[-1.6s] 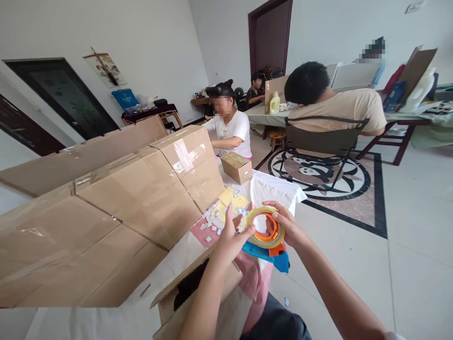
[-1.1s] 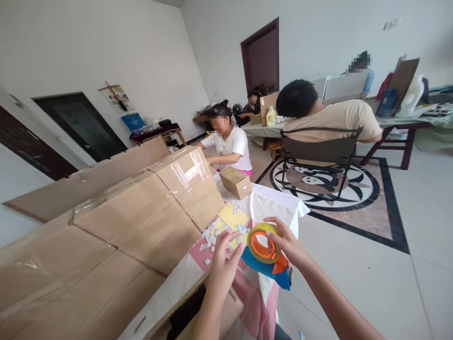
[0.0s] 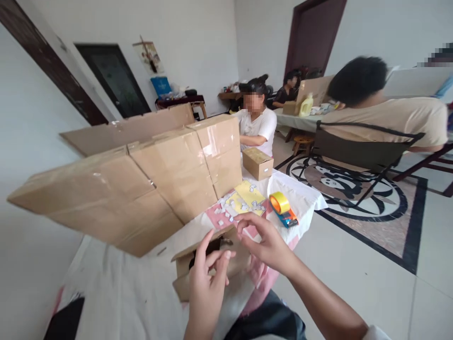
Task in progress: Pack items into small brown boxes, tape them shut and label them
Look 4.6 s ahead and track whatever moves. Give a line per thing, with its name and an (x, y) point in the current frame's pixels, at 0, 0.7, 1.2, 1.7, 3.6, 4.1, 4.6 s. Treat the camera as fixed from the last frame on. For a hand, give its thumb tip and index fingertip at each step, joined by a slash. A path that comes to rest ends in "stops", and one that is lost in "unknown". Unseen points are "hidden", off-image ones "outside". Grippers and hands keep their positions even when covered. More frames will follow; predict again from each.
strip of clear tape: (228, 244) (214, 276) (211, 265) (211, 259) hidden (208, 261) (214, 262)
left hand: (227, 252)/(209, 234) (197, 304)/(181, 275) (193, 274)/(175, 252) (201, 278)/(204, 260) unknown
right hand: (240, 236)/(234, 220) (207, 280)/(208, 278) (215, 265)/(212, 270) (203, 249)/(207, 253) unknown

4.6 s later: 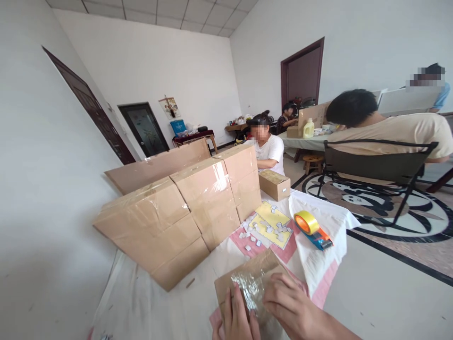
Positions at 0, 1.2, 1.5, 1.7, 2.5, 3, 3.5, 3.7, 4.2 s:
small brown cardboard box: (251, 291) (244, 287) (245, 285) (245, 287) (249, 287) (253, 284) (254, 282) (254, 284) (269, 266)
left hand: (239, 305)/(234, 283) (245, 308)/(241, 282) (251, 311)/(252, 294) (251, 311)/(252, 294) (251, 310)/(251, 294) (266, 307)/(274, 292) (268, 303)/(274, 289) (263, 305)/(270, 290) (263, 260)/(266, 254)
right hand: (275, 309)/(263, 310) (252, 285)/(247, 279) (251, 286)/(248, 283) (253, 281)/(244, 269) (266, 258)/(260, 250) (275, 252)/(277, 260) (278, 223)/(278, 222) (278, 217)/(277, 219) (275, 211)/(278, 216)

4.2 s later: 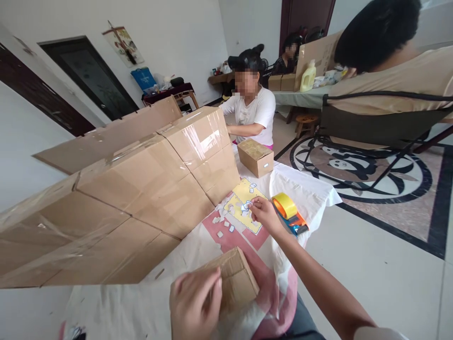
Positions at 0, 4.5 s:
small brown cardboard box: (226, 283) (239, 252)
right hand: (247, 202)/(252, 205) (249, 269)/(251, 262)

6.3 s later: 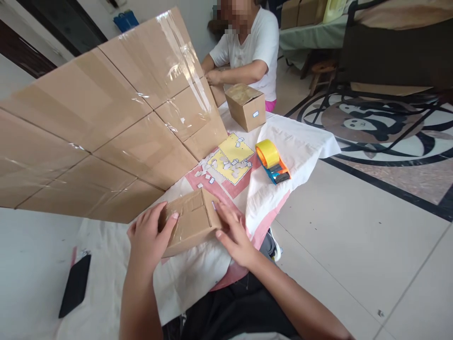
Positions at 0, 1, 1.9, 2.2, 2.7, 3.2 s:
small brown cardboard box: (189, 220) (307, 115) (270, 114) (274, 110) stops
small brown cardboard box: hidden hidden hidden hidden (56, 185) (53, 201)
left hand: (172, 213)/(168, 205) (195, 233)/(196, 228) (187, 233)/(191, 235) (111, 254)/(123, 257) (70, 198)/(57, 188) (22, 223)/(35, 216)
right hand: (218, 236)/(219, 208) (300, 131)/(338, 91) (251, 114)/(269, 101) (194, 153)/(200, 151) (79, 240)/(78, 235) (90, 222)/(92, 211)

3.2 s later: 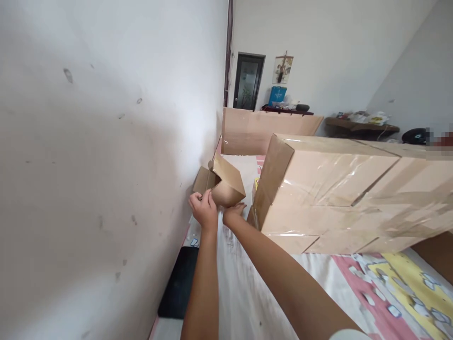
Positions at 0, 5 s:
small brown cardboard box: (221, 183) outside
left hand: (210, 192)/(211, 189) outside
right hand: (215, 216)/(220, 206) outside

